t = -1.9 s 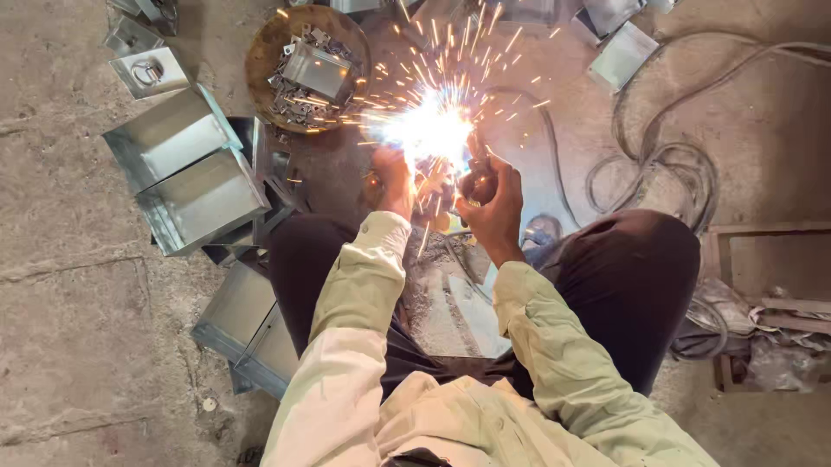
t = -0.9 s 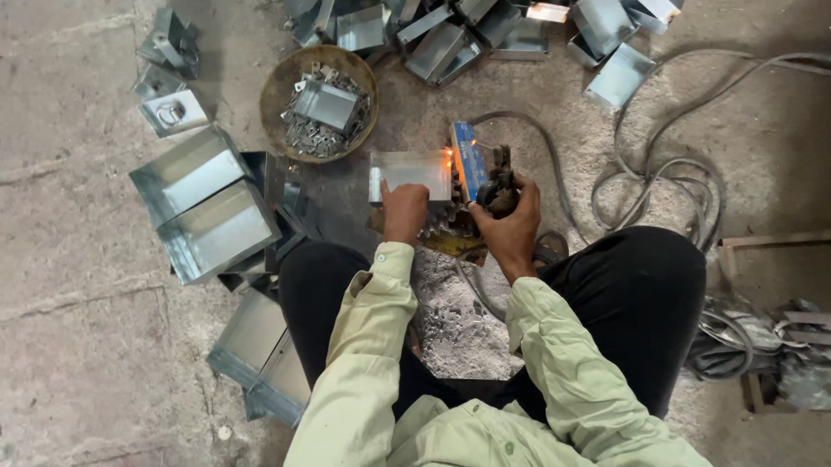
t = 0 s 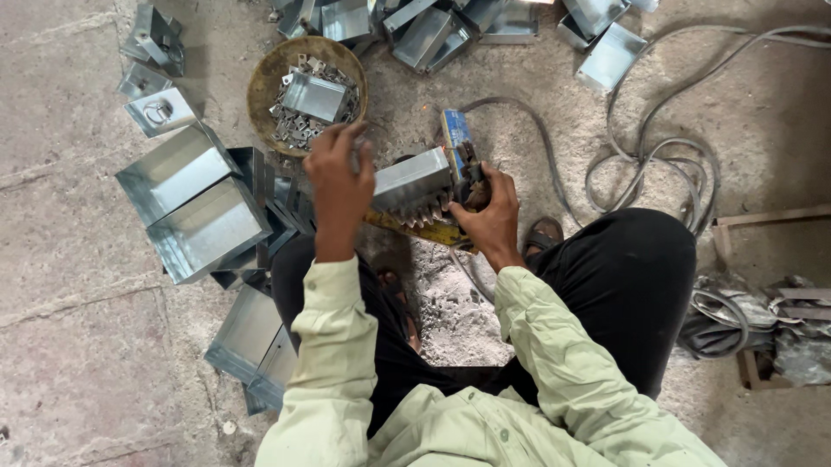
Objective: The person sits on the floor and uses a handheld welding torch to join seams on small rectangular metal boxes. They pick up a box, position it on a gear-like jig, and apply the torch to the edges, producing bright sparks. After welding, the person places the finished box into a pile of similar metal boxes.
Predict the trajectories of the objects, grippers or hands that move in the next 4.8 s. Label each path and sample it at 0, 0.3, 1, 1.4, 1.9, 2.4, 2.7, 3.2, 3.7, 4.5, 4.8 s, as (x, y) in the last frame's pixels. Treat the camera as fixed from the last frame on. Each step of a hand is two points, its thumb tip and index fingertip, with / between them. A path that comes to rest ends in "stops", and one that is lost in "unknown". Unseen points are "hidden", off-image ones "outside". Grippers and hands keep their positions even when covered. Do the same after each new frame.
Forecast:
welding torch with blue guard: (467, 166) (465, 168) (470, 173) (485, 163) (480, 162) (470, 161) (467, 163) (467, 164) (465, 167) (486, 160) (496, 155)
small rectangular metal box: (410, 180) (410, 180) (410, 180) (410, 180) (393, 142) (395, 153) (398, 152) (401, 156) (400, 159) (400, 150) (401, 163)
left hand: (366, 146)/(362, 129) (338, 156)/(341, 145) (346, 150)/(342, 138) (391, 148)/(378, 125) (403, 144)/(381, 139) (391, 154)/(391, 150) (399, 153)/(401, 156) (400, 159)/(407, 162) (399, 157)/(408, 165) (400, 157)/(403, 157) (397, 150)/(401, 156)
right hand: (453, 204)/(483, 164) (451, 205)/(480, 166) (452, 205)/(477, 169) (467, 190)/(501, 160) (464, 194)/(503, 163) (456, 200)/(491, 167) (454, 205)/(485, 171) (451, 206)/(481, 171) (451, 209)/(478, 173) (468, 186)/(507, 157) (481, 180)/(518, 158)

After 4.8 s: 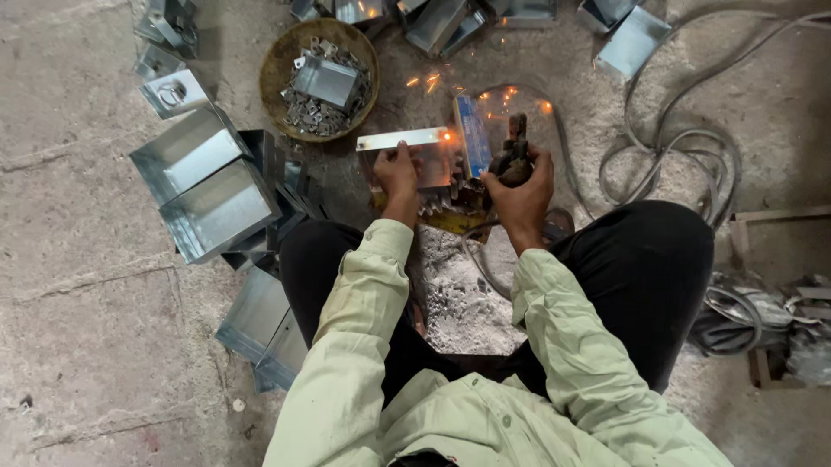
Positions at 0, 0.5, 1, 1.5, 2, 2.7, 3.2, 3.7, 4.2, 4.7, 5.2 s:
welding torch with blue guard: (501, 148) (498, 149) (501, 153) (502, 153) (498, 149) (500, 149) (480, 144) (487, 161) (480, 150) (487, 160) (490, 142)
small rectangular metal box: (406, 156) (421, 128) (440, 91) (467, 40) stops
small rectangular metal box: (283, 354) (283, 354) (283, 354) (305, 363) (275, 373) (421, 151) (427, 157) (421, 160) (421, 160) (421, 160) (423, 144)
left hand: (402, 142)/(406, 148) outside (274, 313)/(258, 300) (325, 347)/(313, 328) (239, 355)/(235, 352) (418, 158)/(419, 124) (426, 165)/(428, 129) (394, 105)/(385, 95) (378, 99)/(370, 90) (382, 100)/(373, 98) (427, 151)/(406, 126)
right hand: (485, 174)/(523, 151) (486, 175)/(525, 151) (485, 180)/(521, 154) (487, 179)/(523, 155) (481, 182)/(519, 156) (487, 177)/(525, 153) (466, 183)/(503, 146) (468, 188)/(499, 152) (467, 183)/(502, 149) (467, 186)/(493, 155) (474, 172)/(513, 139)

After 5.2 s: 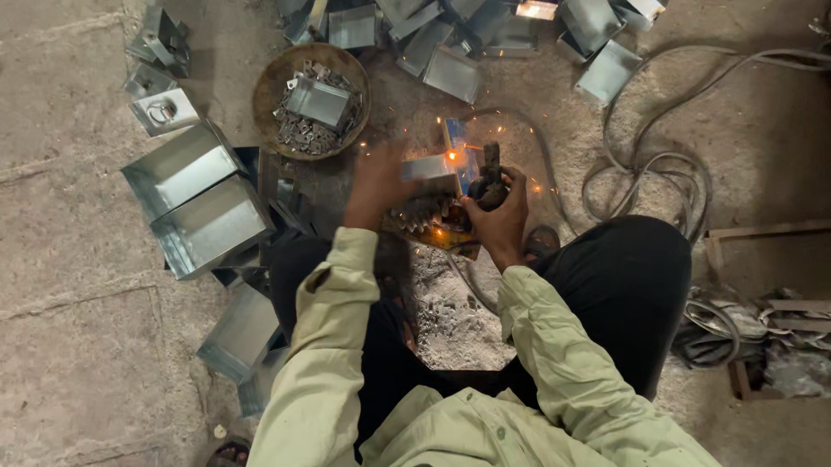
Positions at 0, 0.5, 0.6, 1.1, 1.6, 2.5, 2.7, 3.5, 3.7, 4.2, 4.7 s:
small rectangular metal box: (415, 171) (403, 160) (404, 164) (407, 165) (405, 163) (411, 162) (413, 172) (426, 182) (427, 184) (419, 189) (419, 189)
left hand: (418, 178)/(398, 154) (401, 162)/(398, 162) (402, 166)/(398, 164) (407, 165)/(404, 168) (410, 164)/(405, 171) (411, 164)/(411, 165) (415, 161)/(413, 161) (418, 175)/(423, 160) (416, 163)/(418, 145) (373, 141)/(374, 132) (372, 141)/(372, 134)
right hand: (464, 199)/(502, 169) (461, 202)/(496, 171) (458, 206)/(492, 173) (457, 211)/(489, 176) (457, 209)/(485, 177) (469, 199)/(506, 171) (468, 200)/(505, 171) (463, 204)/(497, 173) (460, 204)/(493, 169) (454, 204)/(485, 167) (456, 204)/(486, 169)

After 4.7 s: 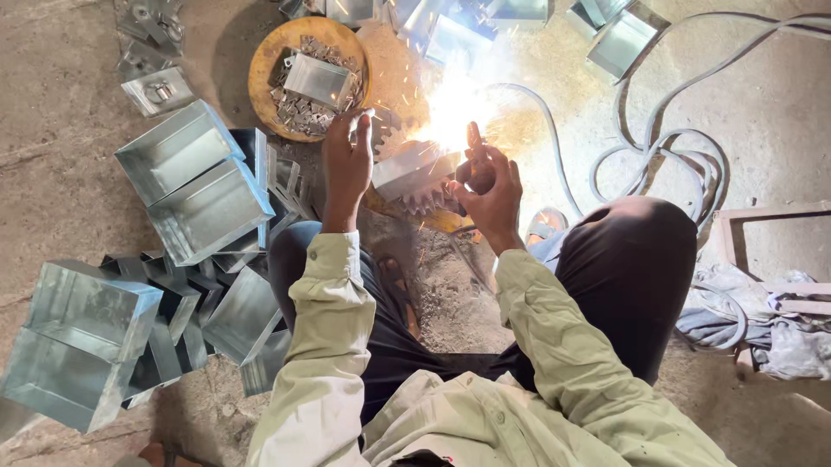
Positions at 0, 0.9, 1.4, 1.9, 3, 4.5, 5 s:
welding torch with blue guard: (476, 156) (473, 147) (469, 147) (467, 148) (480, 145) (476, 148) (485, 138)
small rectangular metal box: (414, 170) (397, 132) (404, 140) (403, 140) (401, 143) hidden hidden
small rectangular metal box: (241, 315) (241, 315) (241, 315) (241, 315) (241, 315) (241, 315) (257, 339)
left hand: (364, 119)/(365, 112) (397, 132)/(389, 130) (402, 140)/(402, 138) (402, 141)/(408, 147) (397, 143)/(400, 146) (307, 338)/(277, 325) (227, 331)/(229, 335)

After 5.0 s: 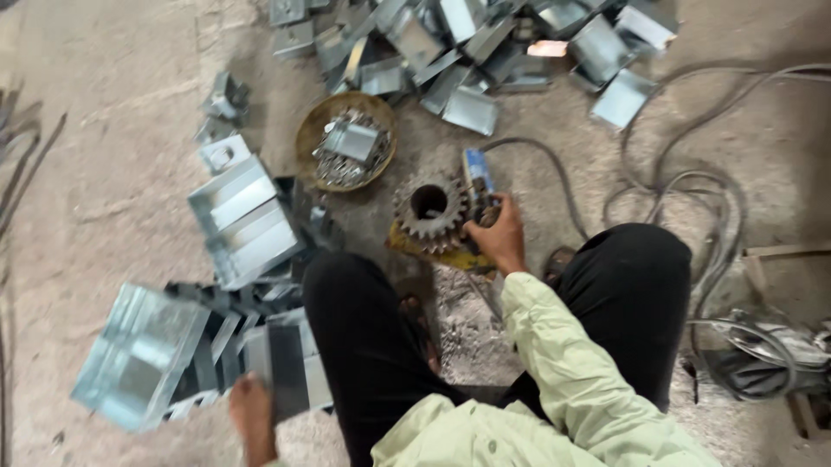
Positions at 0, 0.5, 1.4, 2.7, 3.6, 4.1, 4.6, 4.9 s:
welding torch with blue guard: (480, 189) (477, 193) (464, 195) (467, 205) (469, 195) (468, 196) stops
small rectangular metal box: (277, 370) (380, 186) (402, 194) (402, 194) (415, 196) (403, 187) (411, 190) (411, 189)
left hand: (251, 367)/(252, 373) (387, 213)/(364, 181) (410, 174)/(403, 154) (358, 156)/(353, 146) (431, 209)/(418, 181) (407, 194)/(393, 188) (416, 195)/(415, 200) (413, 195)/(417, 200)
right hand: (468, 223)/(494, 196) (470, 214)/(499, 200) (450, 225)/(479, 193) (450, 222)/(471, 193) (458, 217)/(488, 191) (457, 223)/(488, 196) (449, 230)/(477, 199) (450, 229)/(478, 200)

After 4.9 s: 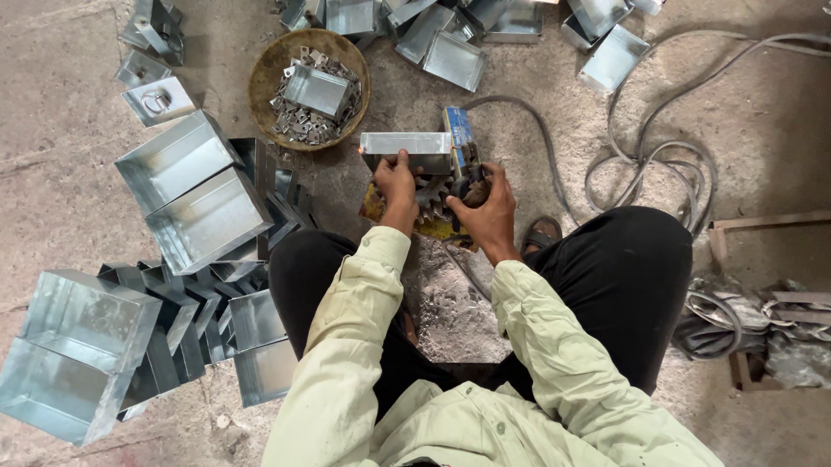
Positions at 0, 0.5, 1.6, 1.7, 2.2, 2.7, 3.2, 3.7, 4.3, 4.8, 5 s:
welding torch with blue guard: (465, 160) (470, 164) (474, 175) (475, 170) (473, 162) (468, 163) (471, 157) (468, 161) (467, 163) (471, 174) (468, 173)
small rectangular metal box: (405, 149) (406, 151) (395, 153) (398, 153) (397, 156) (393, 153) (422, 165) (423, 172) (411, 180) stops
left hand: (403, 150)/(407, 156) (403, 152)/(407, 158) (403, 157)/(398, 158) (402, 155)/(399, 157) (421, 156)/(416, 148) (413, 176)/(413, 164) (415, 151)/(417, 146) (408, 148)/(409, 136) (359, 149)/(358, 143) stops

